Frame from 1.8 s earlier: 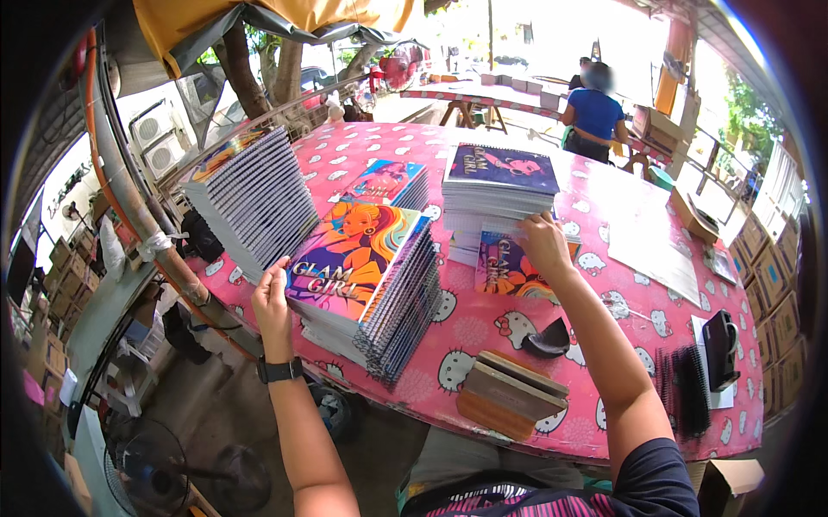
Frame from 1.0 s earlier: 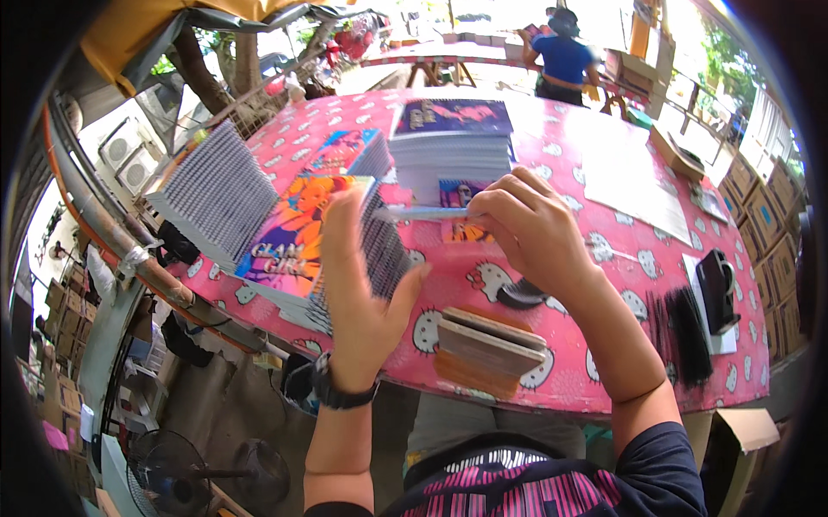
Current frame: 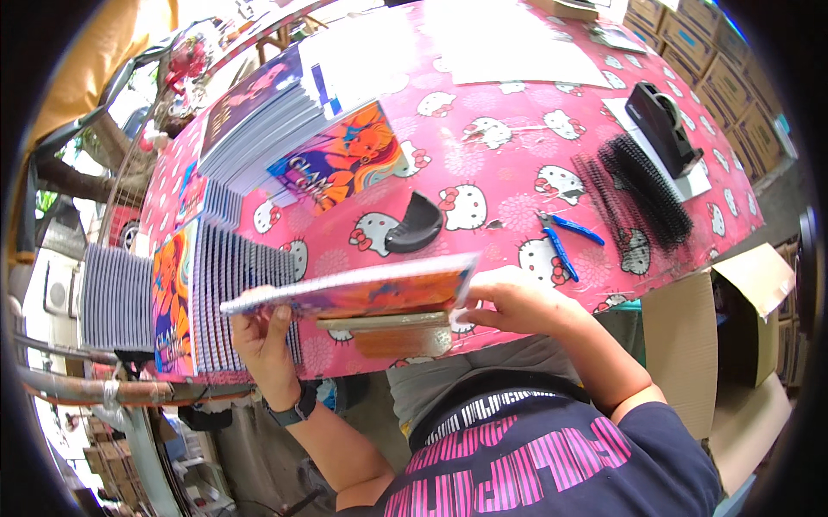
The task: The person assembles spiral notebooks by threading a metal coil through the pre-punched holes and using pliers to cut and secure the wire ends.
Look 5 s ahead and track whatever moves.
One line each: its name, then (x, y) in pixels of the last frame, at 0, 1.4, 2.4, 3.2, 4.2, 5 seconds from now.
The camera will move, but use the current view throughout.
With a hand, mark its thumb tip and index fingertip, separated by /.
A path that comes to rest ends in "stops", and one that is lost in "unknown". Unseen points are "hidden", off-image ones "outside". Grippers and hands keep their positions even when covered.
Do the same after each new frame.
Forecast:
orange Glam Girl notebook: (356, 290) (360, 311) (356, 312) stops
curved black rubber pad: (415, 225) (415, 225) (415, 225) (415, 225) (447, 248) (429, 298)
black spiral coil: hidden (476, 287) (471, 297) (502, 311) (503, 299) (484, 313)
left hand: (283, 307)/(264, 292) (452, 300)/(432, 272) (418, 325)/(422, 316) (451, 324)/(437, 306) (441, 315)/(412, 275) (410, 317)/(358, 270)
right hand: (467, 309)/(466, 293) (469, 297)/(460, 283) (472, 314)/(455, 302) (461, 296)/(436, 274) (469, 252)/(451, 247) (445, 282)/(420, 272)

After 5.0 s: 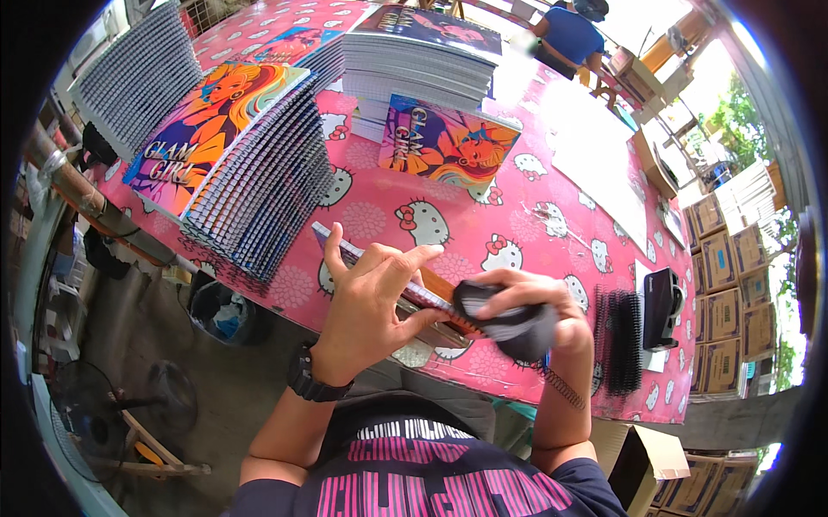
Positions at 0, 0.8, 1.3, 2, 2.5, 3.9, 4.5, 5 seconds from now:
orange Glam Girl notebook: (395, 284) (404, 279) (419, 292) (424, 295) (432, 297) (272, 76) (213, 131) (205, 119)
curved black rubber pad: (505, 319) (448, 251) (452, 245) (428, 234) (443, 243) (445, 250) stops
black spiral coil: (517, 355) (466, 307) (460, 304) (443, 299) (444, 293) (416, 134) (246, 152) (242, 132)
left hand: (440, 319)/(438, 250) (387, 280)/(327, 211) (380, 272)/(342, 220) (383, 268)/(350, 220) (378, 262)/(363, 224) (186, 229)/(163, 185) (118, 158)/(145, 141) (97, 277)/(94, 254)
right hand: (517, 314)/(485, 290) (462, 279)/(446, 260) (463, 270)/(453, 252) (429, 241)/(422, 231) (435, 263)/(441, 228) outside (292, 55)/(292, 61) (507, 125)/(524, 122)

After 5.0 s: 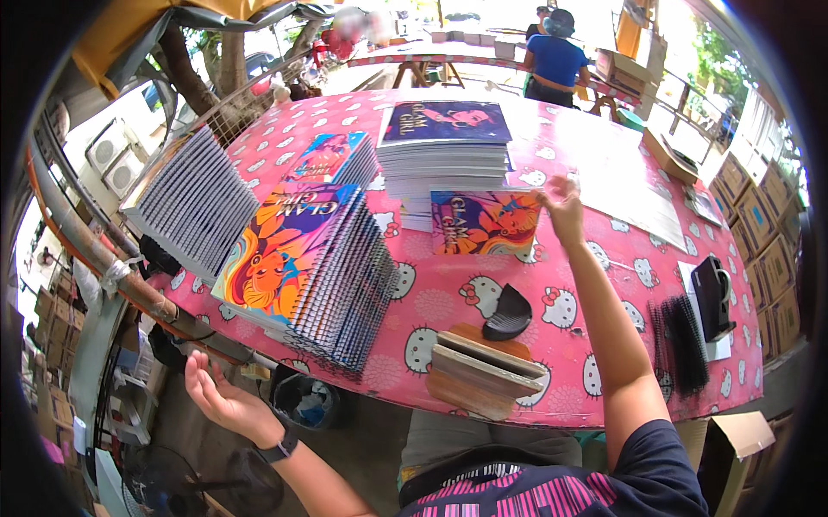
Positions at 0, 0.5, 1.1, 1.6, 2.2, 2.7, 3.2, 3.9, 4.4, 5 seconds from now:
orange Glam Girl notebook: (485, 224) (501, 224) (489, 345) (450, 348) (437, 360) (456, 353) (460, 350) (460, 347) (460, 348) (453, 347)
black spiral coil: hidden hidden hidden hidden (655, 337) (618, 332) (578, 376) (565, 374) (569, 377) (570, 383)
left hand: (198, 374)/(190, 355) (302, 409)/(229, 399) (441, 336)/(421, 308) (428, 332)/(407, 312) (392, 318)/(386, 296) (544, 387)/(532, 361) (544, 374)/(542, 348) (521, 378)/(534, 370) (528, 377)/(537, 370) (538, 383)/(536, 371)
right hand: (531, 188)/(544, 179) (560, 218)/(566, 211) (553, 381)/(554, 365) (537, 389)/(544, 375) (653, 331)/(657, 326) (620, 344)/(621, 312) (567, 377)/(563, 363) (561, 375)/(552, 366) (561, 390)/(553, 365) (495, 339)/(494, 296)

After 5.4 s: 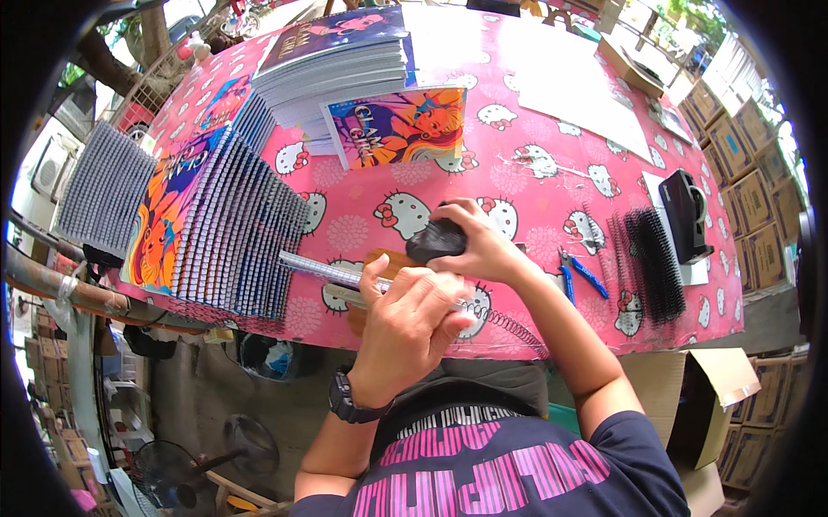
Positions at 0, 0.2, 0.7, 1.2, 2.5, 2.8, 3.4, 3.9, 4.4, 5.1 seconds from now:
orange Glam Girl notebook: (362, 279) (363, 282) (375, 284) (376, 290) (363, 291) (383, 283) (387, 288) (386, 284) (423, 308) (370, 287)
curved black rubber pad: (436, 240) (486, 268) (488, 265) (478, 252) (399, 268) (387, 238) (371, 252) (343, 239) stops
black spiral coil: (505, 323) (513, 325) (524, 306) (493, 315) (449, 309) (430, 290) (417, 295) (394, 285) (411, 283) (341, 253)
left hand: (473, 313)/(461, 299) (464, 315)/(458, 303) (457, 318)/(442, 277) (433, 306)/(402, 244) (353, 284)/(273, 242) (330, 270)/(301, 241) (323, 269)/(310, 240) (320, 268)/(312, 240) (402, 280)/(384, 258) (339, 255)/(316, 212)
right hand: (439, 268)/(435, 219) (506, 280)/(470, 255) (532, 274)/(477, 268) (487, 280)/(471, 257) (416, 285)/(395, 264) (395, 259)/(400, 238) (373, 249)/(368, 238) (355, 246)/(355, 227) (406, 294)/(388, 240) (453, 192)/(456, 108)

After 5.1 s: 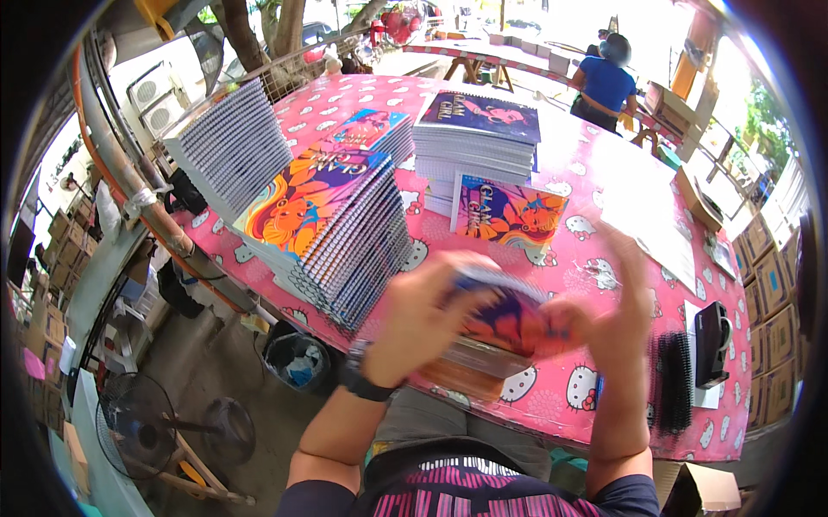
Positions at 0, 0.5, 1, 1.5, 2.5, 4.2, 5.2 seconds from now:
orange Glam Girl notebook: (511, 314) (307, 197) (308, 199) (313, 192) stops
orange Glam Girl notebook: (508, 213) (508, 213) (508, 213) (508, 213) (479, 298) (468, 338) (444, 333)
black spiral coil: (511, 284) (341, 218) (346, 222) (341, 208) stops
black spiral coil: hidden hidden hidden hidden hidden (651, 365) (563, 360)
left hand: (474, 291)/(471, 254) (239, 206)/(238, 198) (229, 218)/(247, 203) (221, 223)/(226, 206) (437, 299)/(431, 272) (419, 296)/(413, 269) (543, 366)/(538, 347)
right hand: (572, 274)/(591, 225) (388, 150)/(389, 143) (371, 146)/(373, 149) (525, 153)/(538, 137) (539, 356)/(545, 342) (663, 348)/(668, 327) (565, 360)/(558, 353)

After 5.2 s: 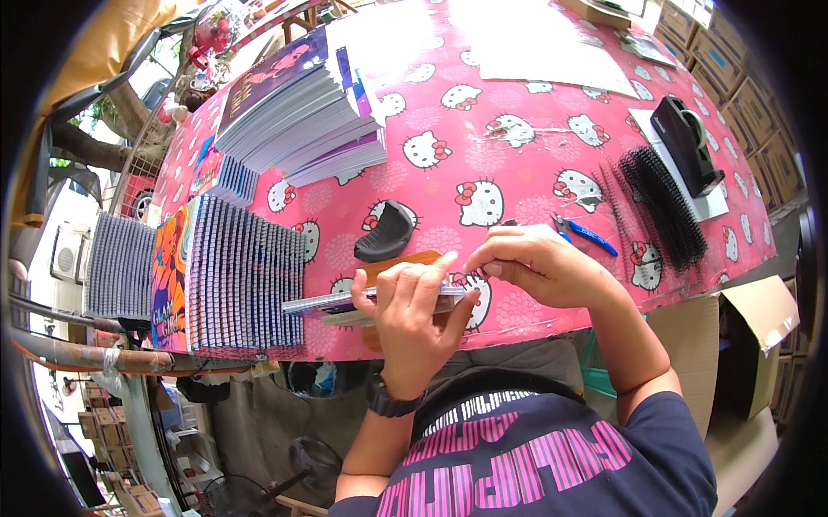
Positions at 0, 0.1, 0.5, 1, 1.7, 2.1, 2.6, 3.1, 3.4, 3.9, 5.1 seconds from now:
orange Glam Girl notebook: (369, 300) (370, 300) (341, 302) (344, 306) (373, 290) (378, 287) (384, 283) (399, 285) (404, 275) (411, 278) (432, 270)
curved black rubber pad: (386, 233) (386, 233) (386, 233) (386, 233) (415, 228) (453, 218) (492, 236) (452, 276) (430, 242) (407, 238) (342, 276)
black spiral coil: (485, 274) (484, 278) (439, 290) (460, 285) (489, 277) (506, 274) (502, 274) (478, 283) (489, 266) (451, 280) (421, 282)
left hand: (471, 288)/(452, 272) (457, 301)/(446, 286) (418, 294)/(410, 289) (434, 302)/(425, 285) (482, 284)/(467, 267) (473, 278)/(458, 270) (474, 280)/(456, 260) (426, 296)/(394, 250) (418, 295)/(383, 249) (402, 300)/(363, 259) (337, 297)/(317, 277)
right hand: (487, 272)/(474, 268) (489, 279)/(474, 275) (457, 308)/(456, 294) (450, 309)/(430, 276) (435, 243)/(423, 220) (465, 260)/(446, 223) (522, 216)/(477, 233) (519, 268)/(465, 269) (450, 260)/(441, 241) (417, 263)/(415, 224) (371, 267)/(360, 269)

